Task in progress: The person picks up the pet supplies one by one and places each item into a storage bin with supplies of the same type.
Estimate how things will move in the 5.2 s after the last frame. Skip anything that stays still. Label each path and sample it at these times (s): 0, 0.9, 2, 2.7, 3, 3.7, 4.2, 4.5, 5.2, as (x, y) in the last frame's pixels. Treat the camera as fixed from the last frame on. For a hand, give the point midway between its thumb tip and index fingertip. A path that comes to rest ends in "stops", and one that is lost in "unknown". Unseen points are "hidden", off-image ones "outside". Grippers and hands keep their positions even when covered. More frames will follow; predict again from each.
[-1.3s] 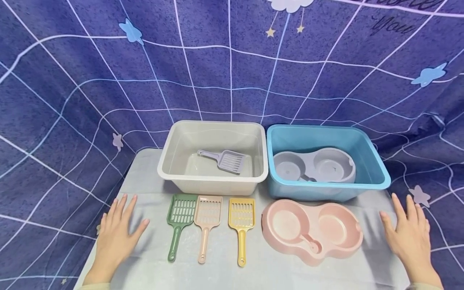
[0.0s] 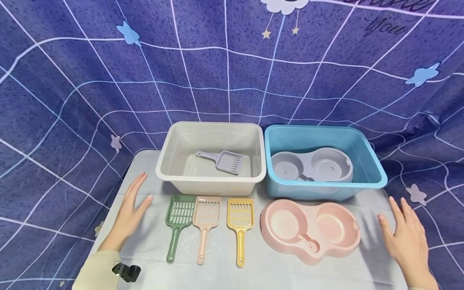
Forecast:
left hand: (144, 185) (153, 166) (163, 157) (163, 158) (160, 158) (159, 159) (156, 165) stops

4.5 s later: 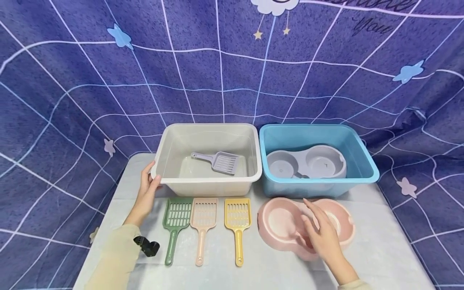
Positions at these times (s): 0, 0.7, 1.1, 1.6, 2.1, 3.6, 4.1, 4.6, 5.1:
right hand: (299, 207) (269, 214) (263, 215) (254, 220) (246, 228) (236, 243) (235, 245) stops

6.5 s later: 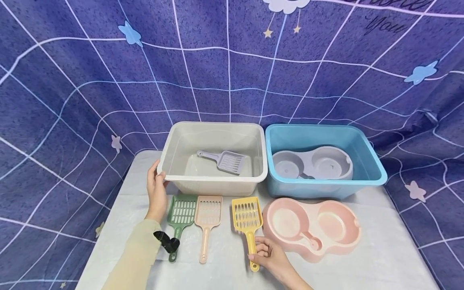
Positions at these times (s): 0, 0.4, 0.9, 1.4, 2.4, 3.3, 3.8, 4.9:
yellow litter scoop: (248, 225) (247, 225) (246, 225) (245, 225) (245, 219) (243, 204) (250, 190) (249, 168)
right hand: (245, 248) (247, 249) (247, 251) (249, 252) (249, 247) (245, 232) (251, 219) (249, 197)

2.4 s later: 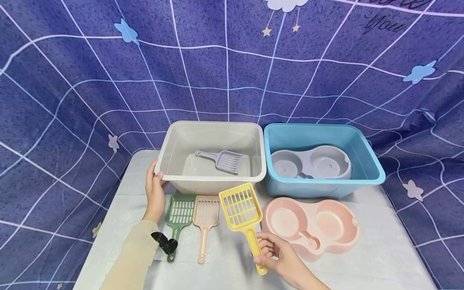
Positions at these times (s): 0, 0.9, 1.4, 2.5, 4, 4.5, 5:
yellow litter scoop: (244, 219) (241, 204) (249, 189) (248, 169) (233, 139) (230, 135) (230, 134)
right hand: (248, 247) (244, 232) (250, 220) (248, 197) (234, 162) (233, 157) (233, 154)

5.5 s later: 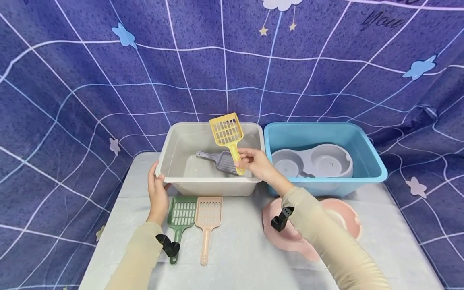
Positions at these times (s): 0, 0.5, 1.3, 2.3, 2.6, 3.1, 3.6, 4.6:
yellow litter scoop: (229, 138) (225, 144) (216, 175) stops
right hand: (231, 157) (228, 160) (228, 160) (226, 159) (223, 165) (217, 180) (215, 199) (210, 228)

